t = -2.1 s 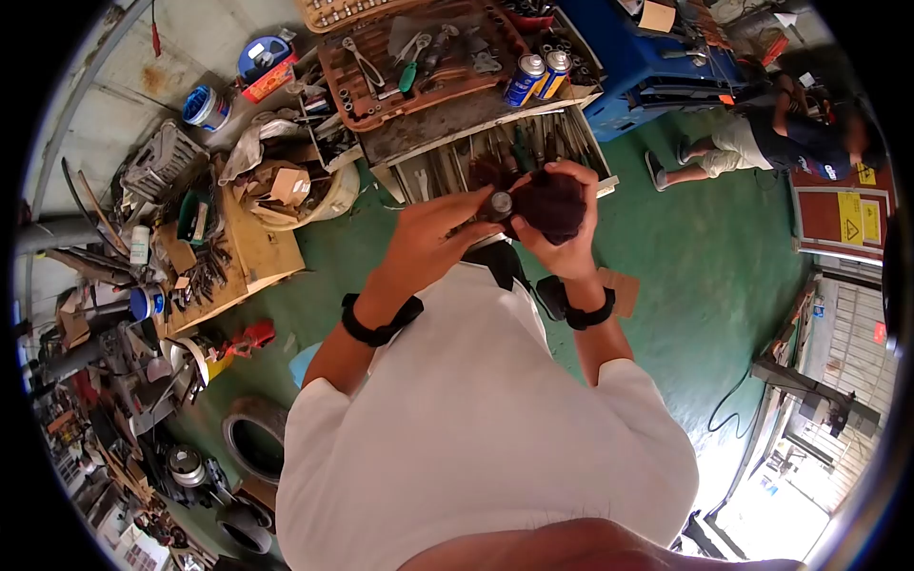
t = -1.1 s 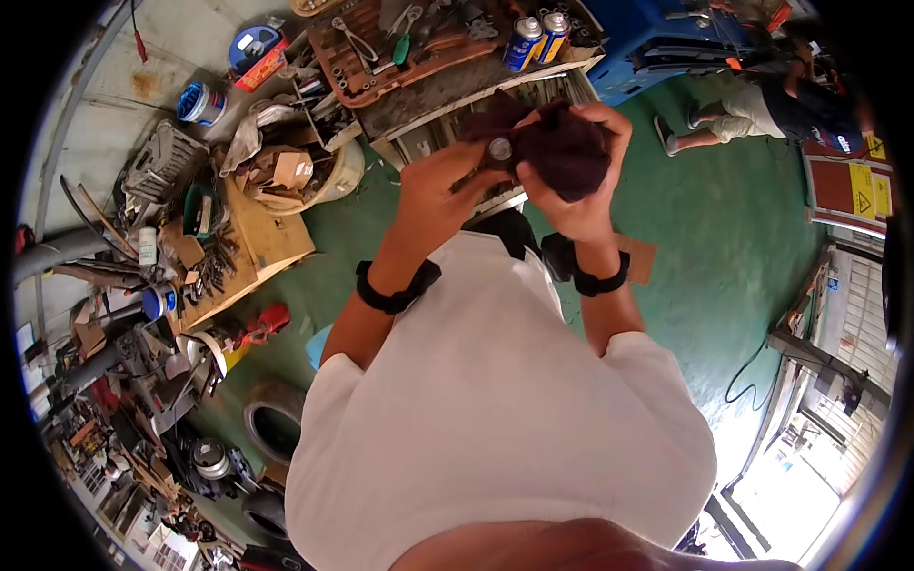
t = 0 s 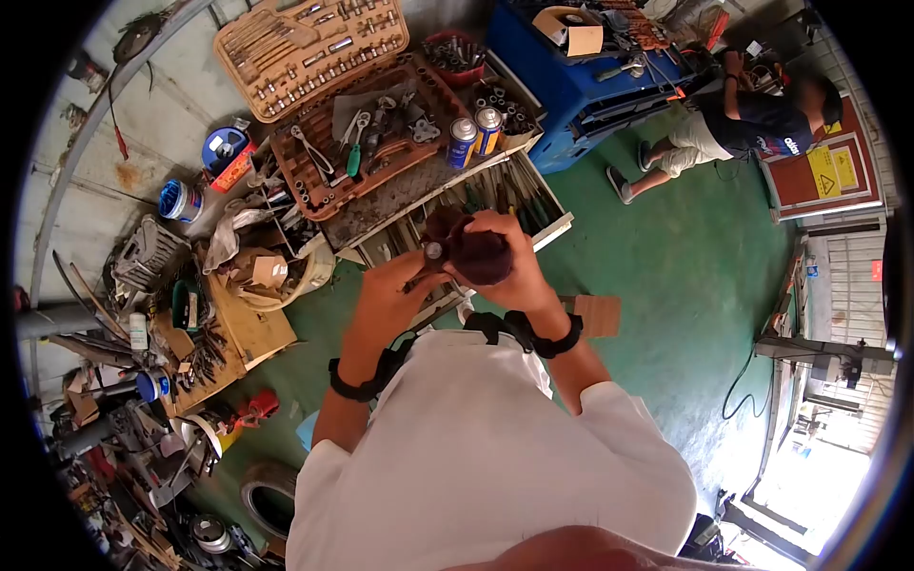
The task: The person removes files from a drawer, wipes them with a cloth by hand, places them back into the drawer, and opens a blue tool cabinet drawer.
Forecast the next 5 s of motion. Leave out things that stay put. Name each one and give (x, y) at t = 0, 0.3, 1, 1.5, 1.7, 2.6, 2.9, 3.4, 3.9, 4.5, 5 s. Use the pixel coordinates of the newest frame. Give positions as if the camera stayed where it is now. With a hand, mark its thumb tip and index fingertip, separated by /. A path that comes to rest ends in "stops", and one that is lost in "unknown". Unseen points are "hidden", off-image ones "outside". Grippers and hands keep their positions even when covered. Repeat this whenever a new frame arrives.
dark maroon cloth: (478, 254) (503, 255) (527, 235) (505, 232) (518, 217) (506, 238) (527, 234) (523, 234) (509, 205) (493, 219) (466, 228)
red-handled screwdriver with metal end cap: (433, 254) (473, 257) (473, 245) (464, 235) (465, 239) (446, 250) (448, 235) (441, 225) (435, 217) (427, 228) (402, 213)
left hand: (440, 279)/(440, 258) (466, 272)/(470, 240) (476, 265)/(482, 233) (467, 256)/(464, 222) (472, 252)/(465, 222) (467, 253)/(447, 221) (469, 251)/(449, 220) (466, 246)/(445, 222) (457, 238)/(437, 209) (447, 246)/(430, 220) (396, 226)/(412, 197)
right hand: (448, 279)/(466, 230) (478, 276)/(489, 233) (491, 255)/(512, 212) (483, 253)/(488, 215) (490, 239)/(502, 196) (484, 266)/(488, 217) (486, 259)/(506, 211) (487, 265)/(500, 212) (474, 232)/(488, 178) (466, 242)/(474, 196) (438, 248)/(452, 201)

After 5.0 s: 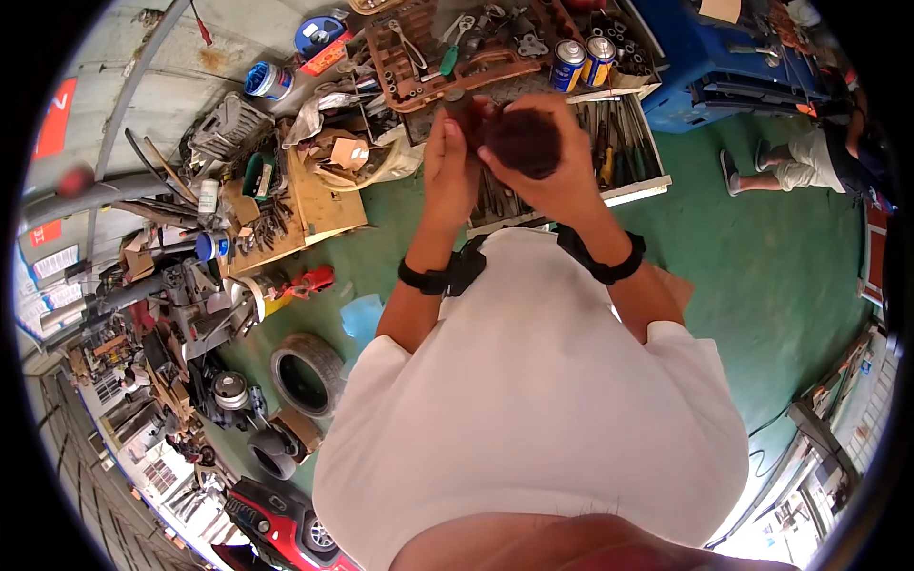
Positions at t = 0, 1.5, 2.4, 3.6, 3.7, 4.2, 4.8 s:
dark maroon cloth: (523, 141) (480, 139) (449, 186) (446, 224) (440, 227) (447, 214) (446, 252)
red-handled screwdriver with metal end cap: (458, 111) (429, 121) (379, 132) (381, 197) (383, 189) (391, 195) (399, 227)
left hand: (445, 123)/(476, 98) (387, 111)/(455, 102) (340, 143)/(424, 83) (335, 158)/(410, 161) (344, 156)/(416, 159) (347, 170)/(405, 171) (369, 182)/(410, 185)
right hand: (488, 156)/(512, 108) (454, 153)/(473, 105) (439, 213)/(439, 156) (432, 241)/(421, 208) (422, 243)/(415, 208) (443, 227)/(422, 193) (461, 254)/(428, 235)

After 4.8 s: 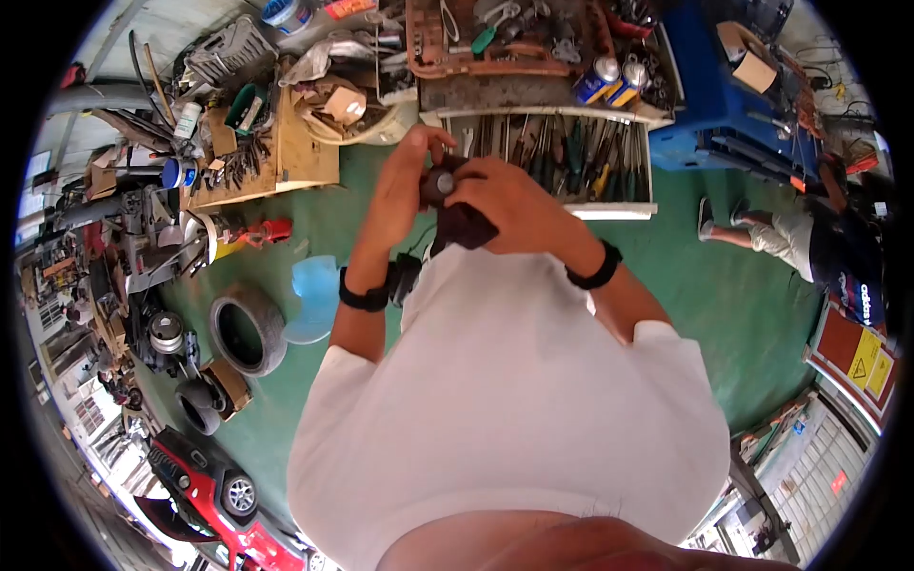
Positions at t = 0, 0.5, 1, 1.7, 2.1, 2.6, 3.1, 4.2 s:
dark maroon cloth: (463, 224) (516, 236) (597, 237) (529, 237) (529, 237) (566, 220) (561, 223) (566, 234)
red-handled screwdriver with metal end cap: (441, 184) (492, 208) (571, 186) (513, 193) (490, 189) (494, 175) stops
left hand: (409, 129)/(446, 145) (493, 184)/(496, 184) (516, 169)/(520, 159) (514, 174)/(498, 155) (497, 203)/(490, 195) (483, 204)/(477, 191) (467, 238)/(466, 221) (467, 225)/(463, 211)
right hand: (474, 231)/(452, 202) (490, 226)/(497, 209) (591, 194)/(589, 203) (505, 214)/(514, 214) (498, 217)/(501, 214) (554, 199)/(560, 197) (551, 207)/(561, 207) (555, 219)/(563, 217)

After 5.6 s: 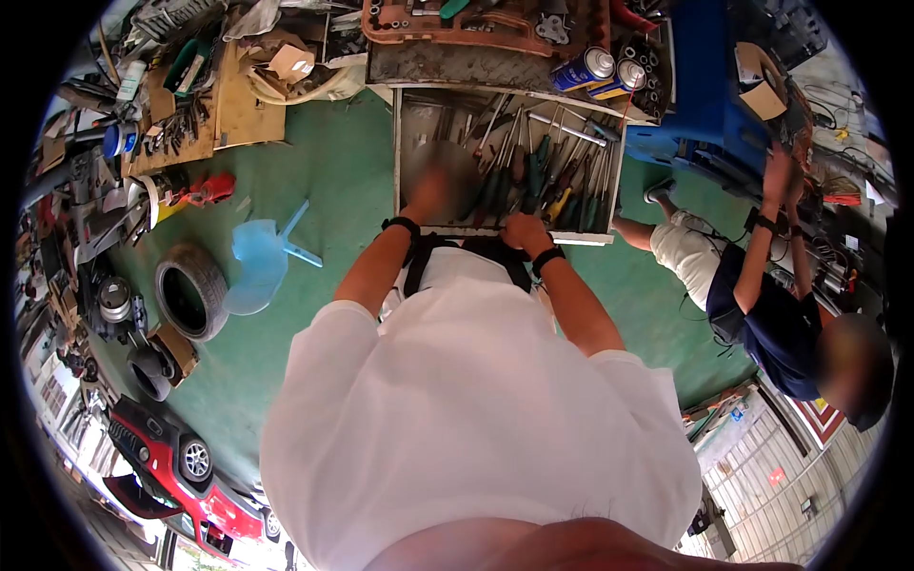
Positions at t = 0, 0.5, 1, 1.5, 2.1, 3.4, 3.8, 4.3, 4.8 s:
dark maroon cloth: (510, 243) (516, 239) (534, 223) (429, 150) (408, 172) (412, 197) (411, 203) (409, 227) (403, 234)
white metal tool drawer: (506, 166) (506, 165) (506, 158) (513, 142) (503, 146) (506, 153) (506, 159) stops
left hand: (445, 182)/(446, 169) (449, 187)/(450, 174) (394, 179)/(384, 168) (439, 157)/(420, 120) (402, 184)/(415, 158) (402, 207)/(411, 185) (403, 216)/(410, 192) (395, 236)/(411, 219) (394, 246)/(414, 225)
right hand: (503, 231)/(513, 229) (506, 232)/(515, 222) (526, 216)/(537, 214) (437, 123)/(432, 121) (544, 173)/(553, 175) (572, 189)/(590, 180) (568, 199)/(580, 189) (548, 196)/(570, 182) (546, 196)/(563, 198)

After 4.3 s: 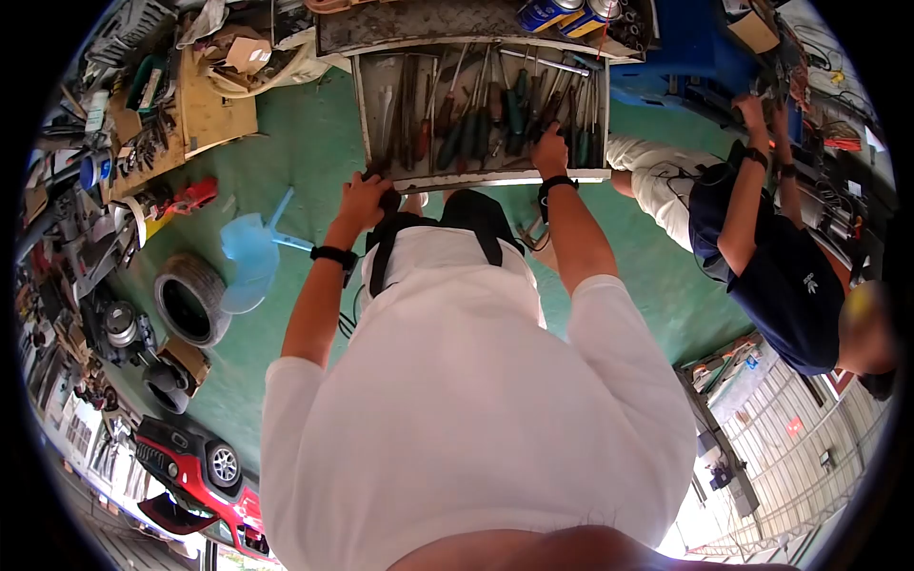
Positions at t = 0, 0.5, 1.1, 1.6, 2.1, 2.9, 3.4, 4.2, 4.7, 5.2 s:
dark maroon cloth: (386, 196) (374, 203) (373, 196) (397, 185) (446, 154) (294, 139) (368, 182) (105, 257) (375, 147) (318, 173)
long yellow-handled screwdriver: (551, 130) (553, 132) (552, 132) (543, 173) (563, 242) (512, 217) (447, 197) (567, 245) (461, 177) (422, 200)
left hand: (372, 207)/(387, 187) (366, 217)/(384, 191) (368, 212)/(385, 182) (390, 207)/(411, 169) (434, 164)/(432, 122) (249, 163)/(288, 86) (352, 199)/(357, 152) (79, 305)/(62, 256) (374, 179)/(390, 87) (319, 203)/(311, 144)
right hand: (533, 145)/(556, 128) (532, 145)/(550, 147) (532, 138)/(543, 151) (526, 180)/(528, 190) (548, 254)/(548, 259) (507, 232)/(504, 213) (452, 233)/(451, 220) (552, 268)/(544, 242) (446, 190)/(454, 139) (461, 231)/(450, 176)

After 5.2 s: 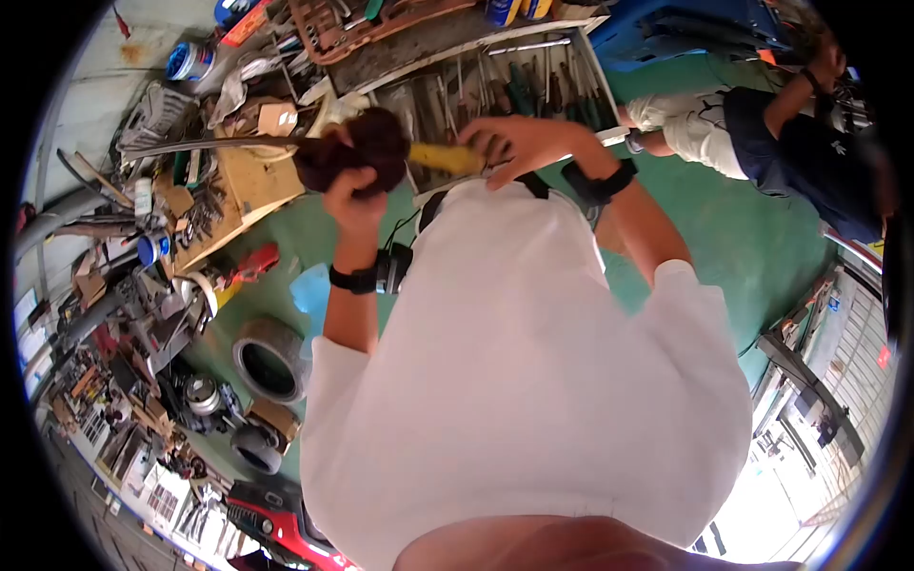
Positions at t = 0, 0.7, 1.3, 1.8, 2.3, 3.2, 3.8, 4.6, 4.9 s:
dark maroon cloth: (354, 154) (317, 132) (440, 108) (465, 120) (473, 133) (477, 135) (470, 54) (452, 51) (448, 51)
long yellow-handled screwdriver: (443, 157) (436, 127) (435, 99) (451, 109) (465, 118) (421, 39) (509, 72) (439, 24) outside
left hand: (359, 176)/(344, 135) (312, 165)/(297, 122) (458, 108)/(450, 75) (430, 95)/(467, 87) (441, 137)/(444, 122) (374, 140)/(375, 180) (420, 160)/(405, 194) (429, 138)/(425, 164) (417, 131)/(396, 131)
right hand: (487, 182)/(466, 143) (577, 124)/(520, 83) (454, 178)/(447, 84) (462, 171)/(460, 92) (471, 165)/(458, 103) (498, 143)/(474, 106) (562, 4)/outside (461, 39)/(430, 2) (436, 45)/(423, 22)

